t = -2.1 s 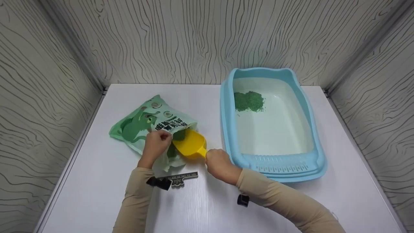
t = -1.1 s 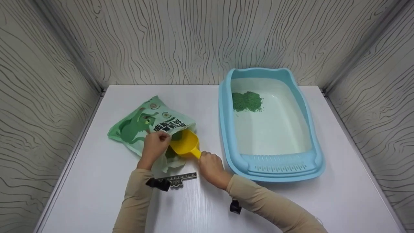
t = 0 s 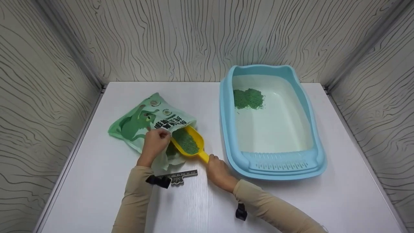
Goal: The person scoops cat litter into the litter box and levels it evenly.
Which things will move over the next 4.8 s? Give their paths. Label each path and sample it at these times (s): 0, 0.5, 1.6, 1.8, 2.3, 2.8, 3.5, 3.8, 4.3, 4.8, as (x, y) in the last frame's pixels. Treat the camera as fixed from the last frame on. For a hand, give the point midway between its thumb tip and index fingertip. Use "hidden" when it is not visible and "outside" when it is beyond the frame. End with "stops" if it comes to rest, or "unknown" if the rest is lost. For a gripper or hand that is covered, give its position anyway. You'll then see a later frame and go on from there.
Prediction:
yellow plastic scoop: (191, 144) (191, 143) (194, 150) (196, 152) (198, 152) (197, 152) (202, 148) (204, 146) (211, 137) (222, 125)
right hand: (216, 168) (213, 167) (220, 176) (222, 179) (224, 180) (226, 178) (237, 163) (241, 158) (249, 145) (259, 133)

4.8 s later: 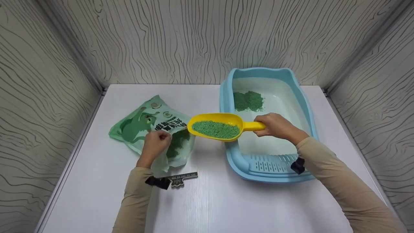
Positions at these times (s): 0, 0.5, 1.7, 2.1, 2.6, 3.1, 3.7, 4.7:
yellow plastic scoop: (223, 127) (235, 113) (260, 101) (269, 97) (276, 96) (282, 100) (283, 102) (285, 99)
right hand: (259, 136) (269, 126) (291, 119) (296, 118) (299, 117) (303, 119) (301, 119) (303, 114)

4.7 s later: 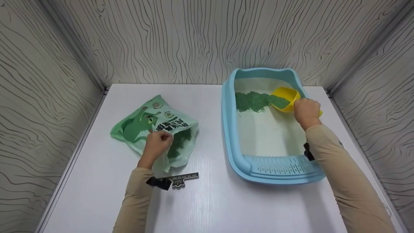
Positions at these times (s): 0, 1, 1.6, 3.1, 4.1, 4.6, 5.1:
yellow plastic scoop: (288, 100) (288, 96) (288, 95) (276, 100) (274, 100) (271, 96) (255, 101)
left hand: (177, 143) (177, 143) (177, 143) (179, 140) (181, 129) stops
right hand: (306, 115) (308, 112) (307, 109) (303, 122) (303, 123) (304, 119) (290, 118)

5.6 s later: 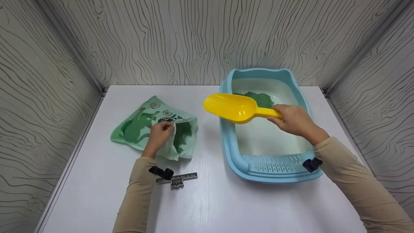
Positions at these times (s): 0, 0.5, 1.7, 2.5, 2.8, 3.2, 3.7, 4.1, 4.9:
yellow plastic scoop: (237, 109) (220, 124) (207, 144) (206, 144) (204, 143) (203, 144) (198, 145) (196, 145) (190, 145)
left hand: (179, 132) (179, 132) (180, 133) (164, 137) (146, 149) (156, 159) stops
right hand: (275, 123) (257, 131) (237, 149) (235, 152) (234, 151) (232, 152) (226, 157) (223, 157) (214, 156)

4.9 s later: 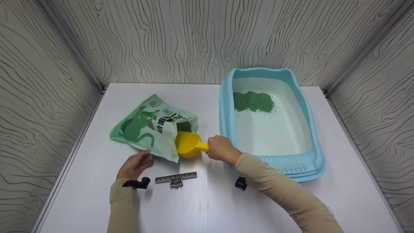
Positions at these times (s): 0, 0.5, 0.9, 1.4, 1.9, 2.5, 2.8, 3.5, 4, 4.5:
yellow plastic scoop: (190, 144) (186, 143) (186, 145) (187, 146) (188, 145) (192, 143) (194, 142) (199, 140) (203, 140) (209, 137)
right hand: (214, 156) (206, 158) (205, 163) (206, 163) (208, 165) (212, 168) (214, 167) (226, 159) (235, 159) (243, 157)

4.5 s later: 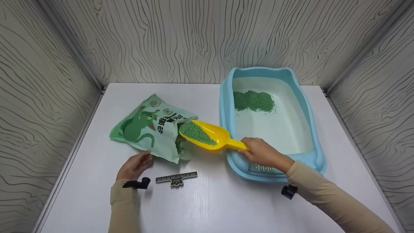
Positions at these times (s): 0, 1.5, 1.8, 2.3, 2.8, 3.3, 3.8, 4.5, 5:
yellow plastic scoop: (210, 137) (227, 118) (233, 113) (247, 105) (257, 99) (270, 96) (277, 97) (283, 101) (285, 103)
right hand: (244, 156) (261, 138) (266, 135) (277, 127) (287, 122) (295, 120) (298, 120) (298, 118) (302, 111)

